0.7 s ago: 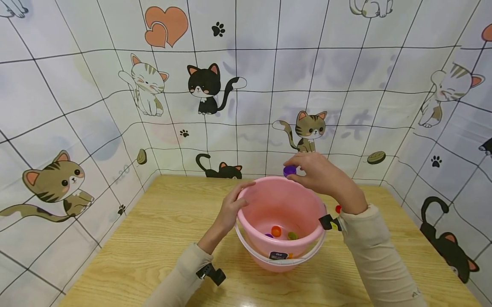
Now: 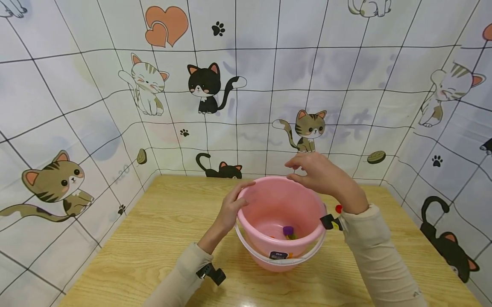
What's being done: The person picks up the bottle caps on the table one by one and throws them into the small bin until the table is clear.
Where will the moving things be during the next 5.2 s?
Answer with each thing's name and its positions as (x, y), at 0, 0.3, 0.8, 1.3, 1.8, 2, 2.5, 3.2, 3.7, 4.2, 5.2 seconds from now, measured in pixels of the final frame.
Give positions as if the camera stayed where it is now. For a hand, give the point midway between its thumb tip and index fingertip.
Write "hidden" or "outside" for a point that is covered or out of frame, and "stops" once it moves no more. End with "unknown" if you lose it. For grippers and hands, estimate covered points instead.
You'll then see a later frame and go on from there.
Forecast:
right hand: (290, 173) (293, 174) (299, 176) (312, 180) (323, 191) (325, 194) (333, 197) (338, 208) (340, 213) (340, 218) (337, 219)

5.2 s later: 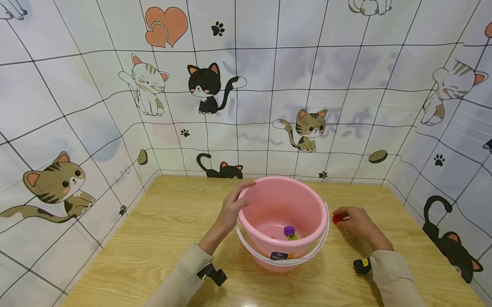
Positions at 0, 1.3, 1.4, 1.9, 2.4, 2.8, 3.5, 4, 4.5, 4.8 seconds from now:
red bottle cap: (337, 218) (337, 210) (337, 209) (338, 207) (338, 205) (338, 204) (338, 201) (336, 195) (336, 191) (333, 187)
right hand: (338, 219) (337, 211) (338, 210) (338, 209) (338, 207) (338, 205) (339, 203) (337, 197) (335, 193) (333, 189)

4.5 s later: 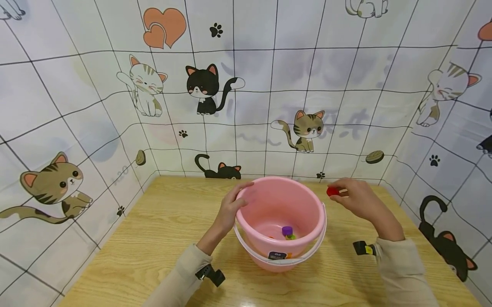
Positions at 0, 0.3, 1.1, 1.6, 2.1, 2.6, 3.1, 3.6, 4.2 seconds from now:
red bottle cap: (333, 191) (331, 187) (317, 180) (304, 175) (295, 173) (291, 174) (288, 177) (287, 179) (280, 227)
right hand: (333, 193) (331, 189) (316, 182) (303, 178) (295, 177) (291, 178) (288, 180) stops

